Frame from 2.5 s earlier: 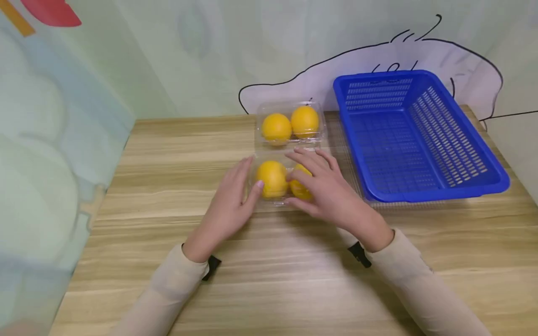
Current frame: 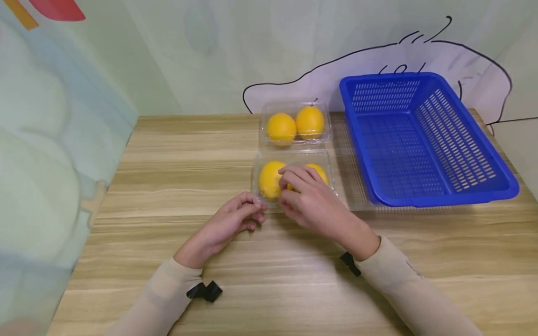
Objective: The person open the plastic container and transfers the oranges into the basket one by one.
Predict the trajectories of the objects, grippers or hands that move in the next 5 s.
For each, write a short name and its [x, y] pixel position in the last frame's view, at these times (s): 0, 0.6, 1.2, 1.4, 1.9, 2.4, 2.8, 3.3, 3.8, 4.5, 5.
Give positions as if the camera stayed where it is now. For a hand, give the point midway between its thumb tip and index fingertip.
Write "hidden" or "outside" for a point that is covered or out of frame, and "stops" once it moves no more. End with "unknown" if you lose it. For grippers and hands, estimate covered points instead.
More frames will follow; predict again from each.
clear plastic clamshell container: [292, 178] [293, 178] [294, 180] [295, 179] [295, 178] [294, 177] [295, 178] [295, 179] [295, 178] [294, 164] [295, 163]
left hand: [252, 206] [242, 191] [270, 196] [279, 198] [287, 191] [287, 192] [287, 193] [288, 194] [282, 182] [261, 169] [264, 188]
right hand: [273, 202] [272, 207] [291, 208] [300, 202] [326, 189] [322, 199] [320, 199] [319, 200] [322, 201] [322, 200] [324, 187]

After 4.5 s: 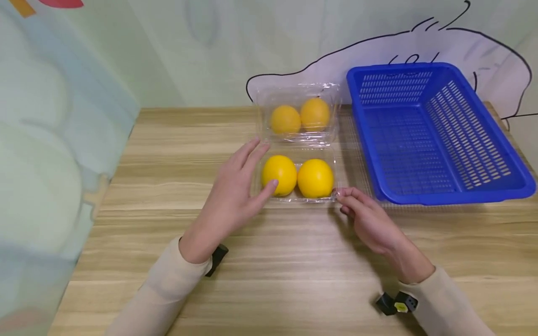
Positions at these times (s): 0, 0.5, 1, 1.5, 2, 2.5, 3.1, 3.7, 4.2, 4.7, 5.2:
orange: [279, 175] [279, 175] [279, 175] [279, 175] [279, 175] [280, 174] [279, 174] [280, 171] [285, 164] [314, 152] [344, 150]
left hand: [263, 164] [267, 183] [272, 212] [274, 219] [274, 219] [278, 219] [276, 220] stops
right hand: [326, 196] [328, 183] [316, 175] [275, 164] [260, 180] [262, 180] [260, 180] [261, 175] [267, 167] [294, 155] [324, 153]

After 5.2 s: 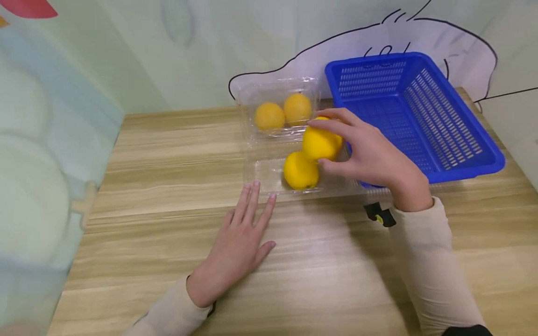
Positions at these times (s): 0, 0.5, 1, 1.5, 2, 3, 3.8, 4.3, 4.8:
orange: [323, 140] [356, 128] [387, 132] [381, 158] [382, 161] [375, 157] stops
orange: [301, 170] [301, 170] [301, 170] [301, 170] [301, 170] [301, 170] [295, 164] [293, 164] [287, 164]
right hand: [305, 145] [338, 131] [367, 131] [360, 153] [361, 156] [355, 131] [279, 168] [275, 169] [270, 169]

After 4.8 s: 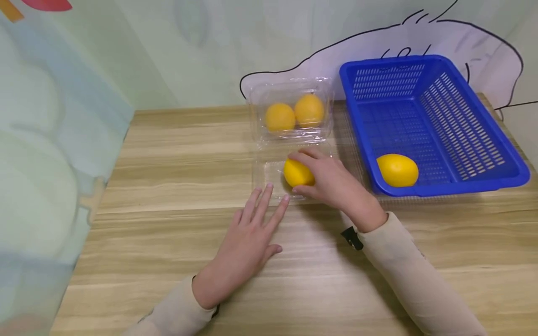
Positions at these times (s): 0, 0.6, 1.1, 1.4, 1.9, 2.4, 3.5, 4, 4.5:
orange: [301, 172] [300, 170] [299, 166] [304, 156] [328, 136] [362, 120] [382, 122] [381, 129] [381, 135]
right hand: [280, 173] [282, 170] [280, 167] [285, 158] [309, 136] [342, 119] [363, 117] [360, 124] [359, 132]

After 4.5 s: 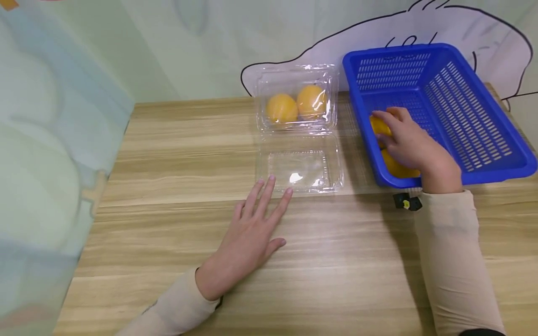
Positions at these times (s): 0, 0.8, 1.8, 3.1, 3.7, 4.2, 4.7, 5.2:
clear plastic clamshell container: [298, 144] [298, 144] [299, 144] [299, 148] [298, 147] [293, 148] [268, 152] [240, 151]
right hand: [363, 124] [367, 121] [314, 127] [297, 157] [297, 159] [292, 166] [272, 169] [246, 168]

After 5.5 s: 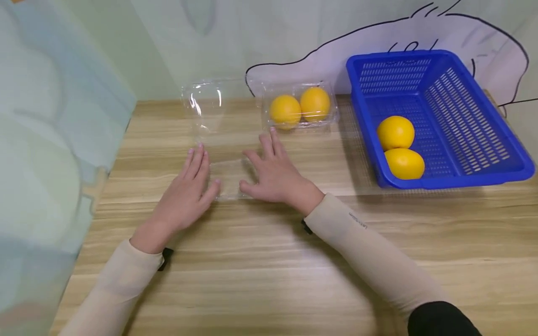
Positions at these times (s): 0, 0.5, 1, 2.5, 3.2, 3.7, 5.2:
clear plastic clamshell container: [226, 151] [214, 148] [209, 136] [214, 125] stops
closed clear plastic container with two oranges: [300, 106] [300, 106] [300, 106] [300, 106] [300, 106] [302, 107] [301, 120]
left hand: [204, 166] [190, 161] [186, 149] [189, 134] [242, 125] [282, 121] [279, 133]
right hand: [233, 166] [218, 162] [213, 152] [221, 130] [271, 111] [290, 115] [295, 129]

